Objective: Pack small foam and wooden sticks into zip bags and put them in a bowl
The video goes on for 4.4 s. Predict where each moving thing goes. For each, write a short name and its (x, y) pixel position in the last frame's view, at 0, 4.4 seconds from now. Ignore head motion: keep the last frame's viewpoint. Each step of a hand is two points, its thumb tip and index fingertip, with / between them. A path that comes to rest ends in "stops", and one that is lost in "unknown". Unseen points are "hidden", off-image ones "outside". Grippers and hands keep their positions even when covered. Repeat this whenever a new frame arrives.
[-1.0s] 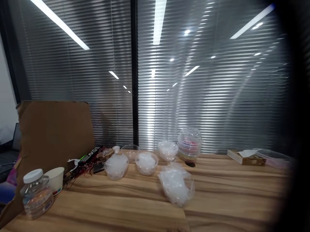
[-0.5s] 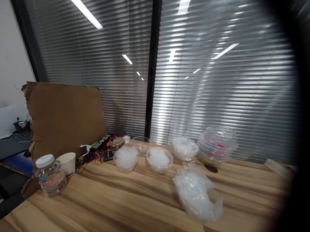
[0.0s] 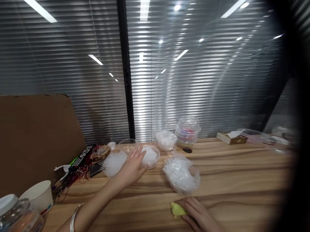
yellow foam stick bundle: (177, 211) (183, 213)

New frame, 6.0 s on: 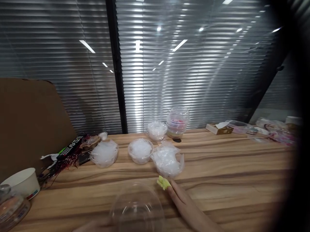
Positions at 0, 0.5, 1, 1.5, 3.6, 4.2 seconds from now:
empty clear plastic bowl: (129, 159) (139, 216) (118, 180) stops
small clear zip bag: hidden hidden hidden hidden (107, 221) (136, 216)
yellow foam stick bundle: (163, 184) (163, 190) (164, 191) (160, 191) (157, 185) (152, 175)
right hand: (168, 188)/(161, 182) (169, 184)/(165, 185) (169, 185)/(165, 177) (169, 191)/(162, 182) (169, 192)/(164, 189) (152, 200)/(148, 205)

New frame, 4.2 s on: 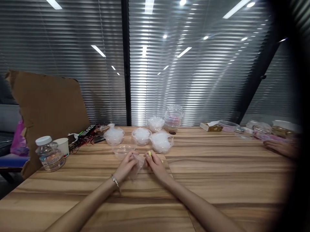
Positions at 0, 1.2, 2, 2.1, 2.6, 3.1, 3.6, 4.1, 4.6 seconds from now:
small clear zip bag: (138, 164) (139, 166) (134, 166) (134, 166) (133, 170) (132, 175) stops
yellow foam stick bundle: (150, 154) (148, 164) (149, 164) (150, 164) (150, 162) (144, 162) (148, 177) (148, 176) (148, 174)
left hand: (140, 158)/(139, 155) (144, 171)/(140, 155) (133, 154)/(140, 153) (131, 152)/(141, 153) (133, 154)/(144, 159) (137, 159)/(145, 172) (138, 162)/(145, 170) (138, 160)/(141, 172) (138, 159)/(142, 172)
right hand: (148, 154)/(146, 159) (147, 159)/(146, 159) (149, 157)/(145, 159) (149, 157)/(145, 158) (149, 157)/(146, 158) (144, 165)/(146, 174) (143, 178)/(138, 182) (143, 178)/(137, 178) (143, 171)/(140, 179)

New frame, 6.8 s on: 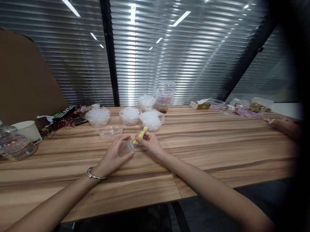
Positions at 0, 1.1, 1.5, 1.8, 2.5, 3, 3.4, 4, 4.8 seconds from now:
yellow foam stick bundle: (140, 135) (137, 141) (135, 142) (135, 143) (127, 147) (127, 149) (123, 155) (130, 153) (127, 151)
left hand: (133, 152)/(133, 137) (133, 151)/(131, 137) (132, 151)/(130, 137) (132, 151)/(129, 136) (133, 150)/(130, 136) (134, 151)/(131, 137) (130, 142)/(131, 137) (128, 143)/(127, 136) (126, 141)/(128, 138)
right hand: (137, 138)/(137, 138) (134, 142)/(134, 142) (137, 138)/(134, 140) (136, 138)/(139, 137) (135, 141)/(137, 140) (134, 144)/(133, 144) (132, 144)/(128, 142) (134, 141)/(129, 140) (132, 148)/(128, 140)

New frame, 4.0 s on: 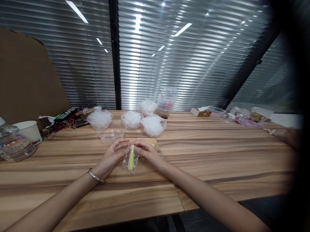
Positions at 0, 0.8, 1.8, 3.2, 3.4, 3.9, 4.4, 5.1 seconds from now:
right hand: (136, 147)/(131, 145) (133, 154)/(130, 145) (135, 156)/(131, 150) (134, 154)/(128, 149) (134, 154)/(128, 150) (134, 155)/(128, 151) (135, 150)/(132, 148) (133, 153)/(130, 149)

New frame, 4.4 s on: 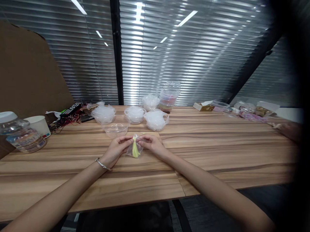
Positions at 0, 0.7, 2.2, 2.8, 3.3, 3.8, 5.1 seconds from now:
small clear zip bag: (135, 147) (134, 148) (136, 151) (136, 152) (134, 154) (133, 154) (134, 149)
yellow foam stick bundle: (135, 148) (134, 149) (135, 151) (135, 152) (133, 154) (132, 155) (132, 149)
left hand: (133, 141)/(135, 137) (133, 141)/(135, 139) (133, 140)/(135, 140) (133, 142)/(136, 140) (133, 141)/(134, 141) (133, 140)/(134, 141) (138, 147)/(139, 139)
right hand: (139, 143)/(136, 141) (138, 145)/(135, 141) (138, 146)/(134, 141) (138, 149)/(133, 141) (138, 151)/(132, 144) (138, 150)/(130, 145) (139, 146)/(132, 139)

